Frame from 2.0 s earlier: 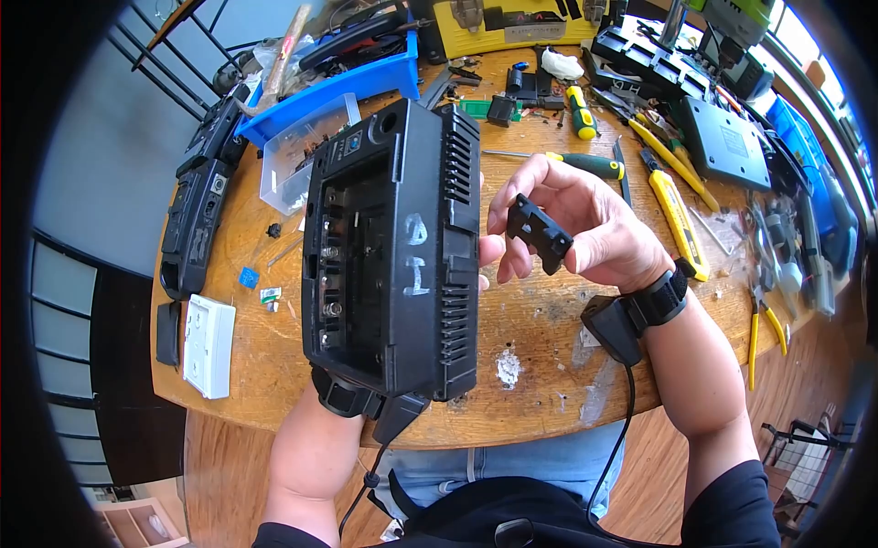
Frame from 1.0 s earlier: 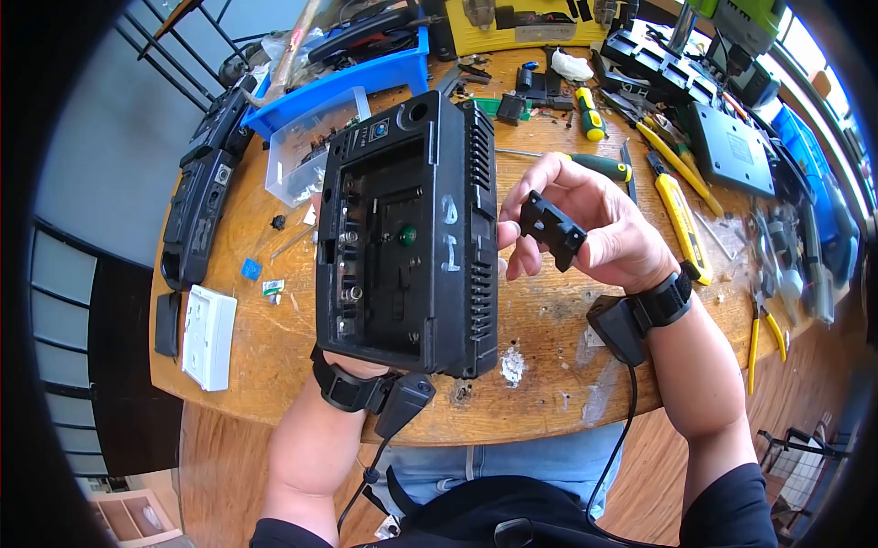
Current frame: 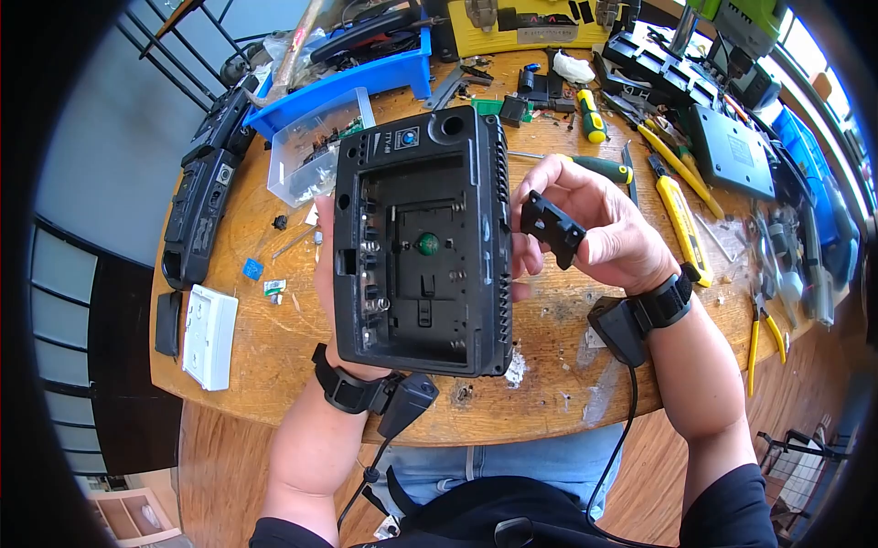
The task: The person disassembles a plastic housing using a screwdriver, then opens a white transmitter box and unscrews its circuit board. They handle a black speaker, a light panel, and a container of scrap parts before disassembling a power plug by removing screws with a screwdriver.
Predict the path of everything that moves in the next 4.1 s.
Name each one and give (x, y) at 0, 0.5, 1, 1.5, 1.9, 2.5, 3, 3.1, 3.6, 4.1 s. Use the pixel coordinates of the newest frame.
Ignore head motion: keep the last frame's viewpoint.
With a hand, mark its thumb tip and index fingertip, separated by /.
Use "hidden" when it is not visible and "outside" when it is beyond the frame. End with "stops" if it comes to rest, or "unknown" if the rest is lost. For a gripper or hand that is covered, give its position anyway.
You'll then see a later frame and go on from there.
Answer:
black LED light panel: (421, 247) (428, 252) (432, 254) (424, 250) (409, 246) (401, 235) (415, 226) (421, 230) (436, 237) (445, 232)
small black plastic plate: (553, 229) (550, 225) (547, 221) (545, 197) (536, 183) (509, 227) hidden hidden hidden hidden
left hand: (322, 198)/(478, 176) (360, 209)/(459, 196) (333, 206)/(450, 194) (337, 210)/(438, 178) (347, 209)/(452, 158) (320, 207)/(433, 150) (314, 191)/(425, 154) (321, 195)/(422, 164) (406, 250)/(426, 176) (437, 272)/(374, 152)
right hand: (591, 255)/(532, 194) (589, 250)/(530, 189) (583, 243)/(522, 188) (579, 197)/(512, 162) (558, 174)/(522, 154) (518, 225)/(507, 206) (524, 205)/(499, 178) (525, 203)/(496, 179) (517, 323)/(482, 156) (494, 306)/(489, 142)

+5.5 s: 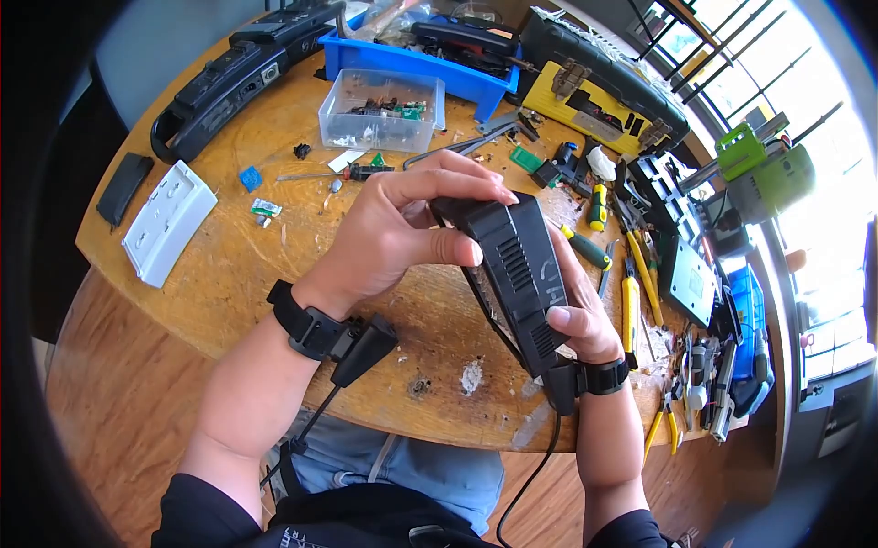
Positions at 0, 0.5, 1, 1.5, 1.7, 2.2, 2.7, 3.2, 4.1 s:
black LED light panel: (510, 277) (545, 249) (527, 265) (524, 209) (534, 217) (533, 226) (531, 222) (542, 222) (514, 251)
left hand: (480, 269)/(503, 198) (477, 181)/(500, 159) (473, 174)/(506, 213) (447, 157)/(489, 174) (467, 170)/(498, 183) (486, 182)/(504, 191) (486, 191)/(499, 201) (521, 289)/(509, 195) (471, 168)/(492, 192)
right hand: (556, 318)/(531, 207) (619, 270)/(555, 237) (613, 235)/(545, 229) (618, 241)/(539, 231) (609, 234)/(548, 232) (607, 246)/(552, 240) (606, 246)/(551, 236) (618, 244)/(566, 226) (589, 253)/(549, 238)

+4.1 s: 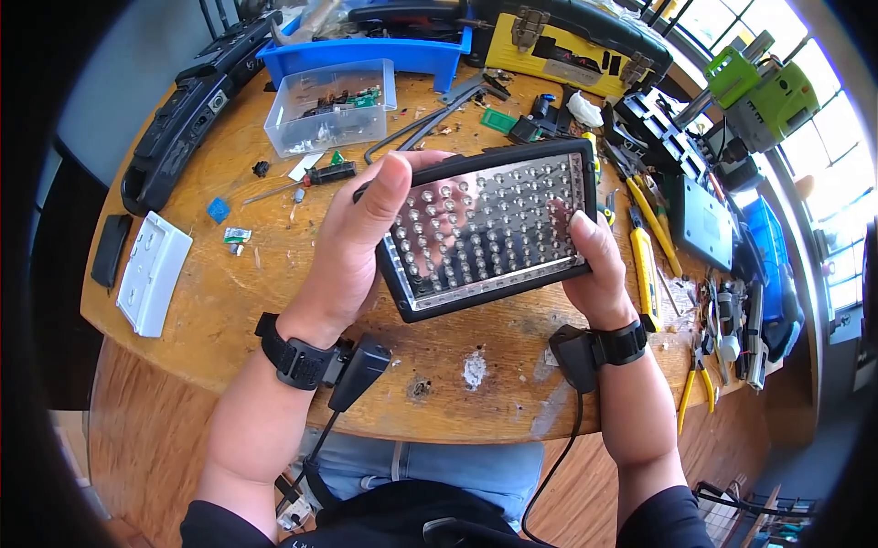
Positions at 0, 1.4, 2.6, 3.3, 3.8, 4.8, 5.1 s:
black LED light panel: (483, 227) (480, 227) (344, 59) (221, 122) (229, 129) (243, 122) (243, 122)
left hand: (388, 145)/(446, 165) (377, 135)/(444, 166) (262, 106)/(335, 97) (178, 121)/(206, 145) (190, 119)/(216, 150) (229, 113)/(223, 116) (293, 108)/(283, 125)
right hand: (575, 212)/(529, 202) (602, 204)/(527, 188) (637, 174)/(567, 186) (621, 177)/(566, 199) stops

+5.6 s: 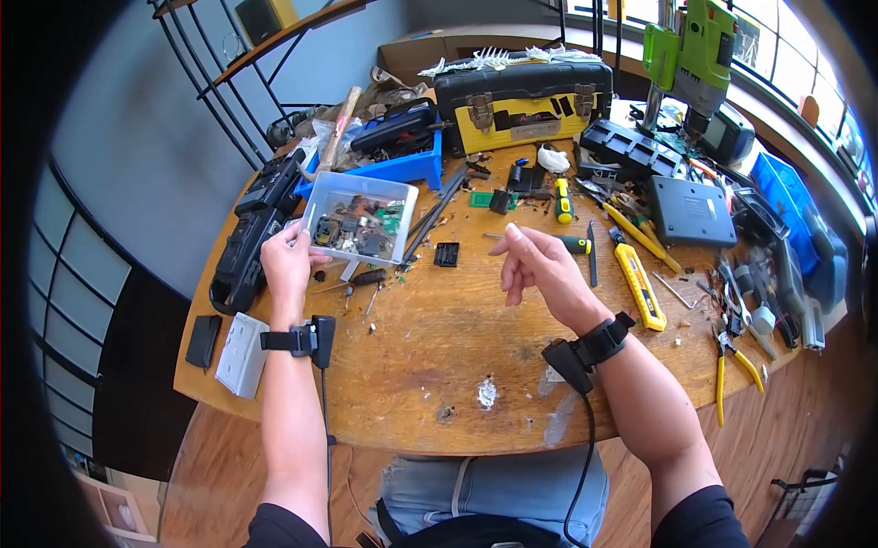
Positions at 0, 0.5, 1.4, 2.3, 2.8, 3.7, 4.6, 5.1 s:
clear plastic container of scrap parts: (358, 219) (451, 229) (473, 276) (472, 281) (469, 283) (467, 280) (460, 260) (458, 261)
left hand: (305, 230)/(308, 221) (386, 257)/(381, 232) (379, 305)/(430, 253) (355, 315)/(437, 255) (362, 338)/(432, 250) (367, 334)/(429, 249) (382, 279)/(375, 223) (383, 276)/(379, 222)
right hand: (513, 230)/(495, 256) (512, 240)/(505, 207) (557, 252)/(481, 217) (543, 266)/(484, 231) (543, 284)/(487, 224) (542, 277)/(484, 221) (517, 249)/(484, 224) (514, 258)/(481, 224)

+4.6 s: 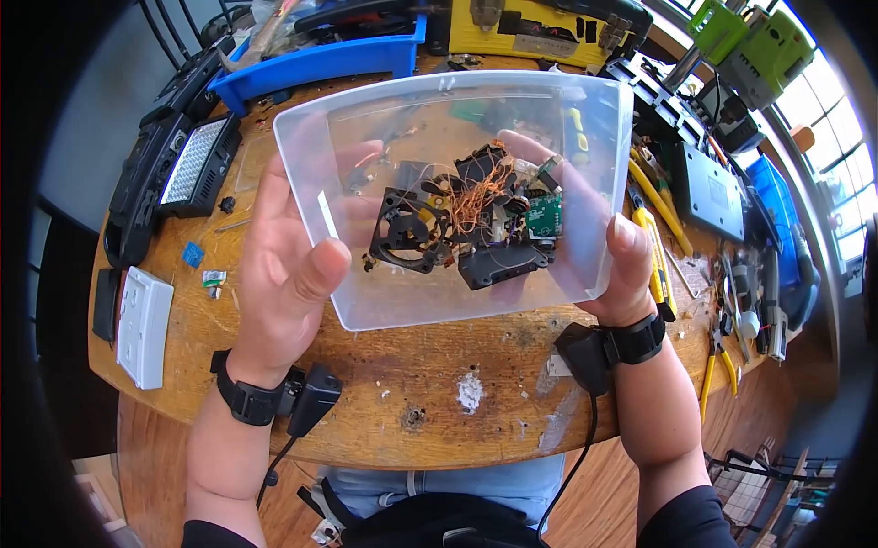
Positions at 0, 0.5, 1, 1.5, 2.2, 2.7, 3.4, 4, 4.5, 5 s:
clear plastic container of scrap parts: (460, 200) (457, 200) (457, 203) (457, 203) (461, 202) (467, 209) (463, 208) (468, 185) (399, 139) (463, 180)
left hand: (334, 256)/(318, 120) (335, 243)/(326, 119) (333, 237)/(326, 116) (319, 251)/(320, 109) (275, 333)/(323, 112) unknown
right hand: (625, 224)/(505, 147) (632, 244)/(501, 147) (656, 273)/(506, 148) (631, 250)/(503, 146) (660, 237)/(505, 152) (660, 236)/(511, 157) (659, 239)/(510, 156) (662, 169)/(505, 163) (633, 163)/(490, 167) (658, 169)/(496, 167)

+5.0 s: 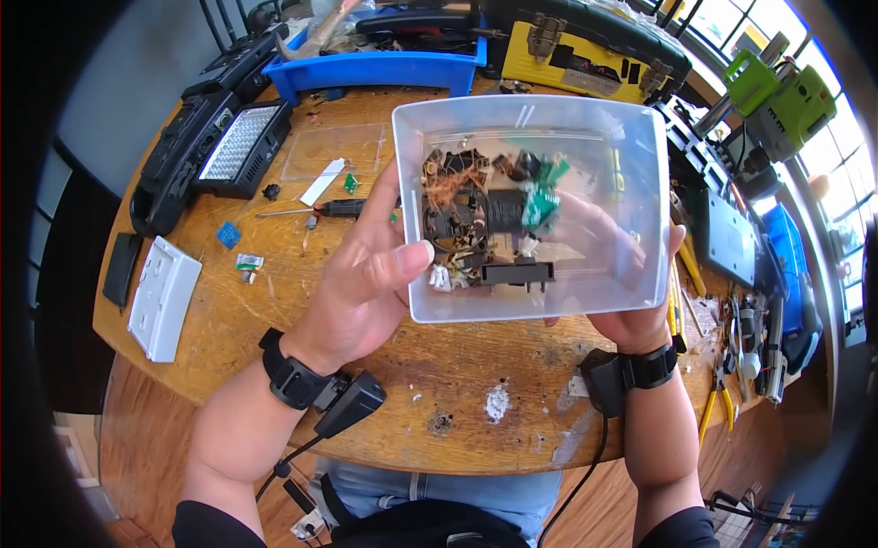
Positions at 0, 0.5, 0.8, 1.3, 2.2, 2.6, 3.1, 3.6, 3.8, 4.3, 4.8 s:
clear plastic container of scrap parts: (532, 210) (540, 223) (541, 228) (542, 229) (543, 229) (544, 227) (542, 230) (529, 223) (523, 221) stops
left hand: (425, 239)/(434, 146) (437, 288)/(418, 142) (461, 291)/(422, 145) (464, 300)/(439, 167) (459, 299)/(438, 163) (462, 298)/(438, 162) (455, 297)/(433, 158) (435, 289)/(421, 155) (433, 288)/(418, 155) (406, 287)/(405, 153) (390, 276)/(395, 146)
right hand: (691, 219)/(551, 199) (707, 245)/(561, 205) stops

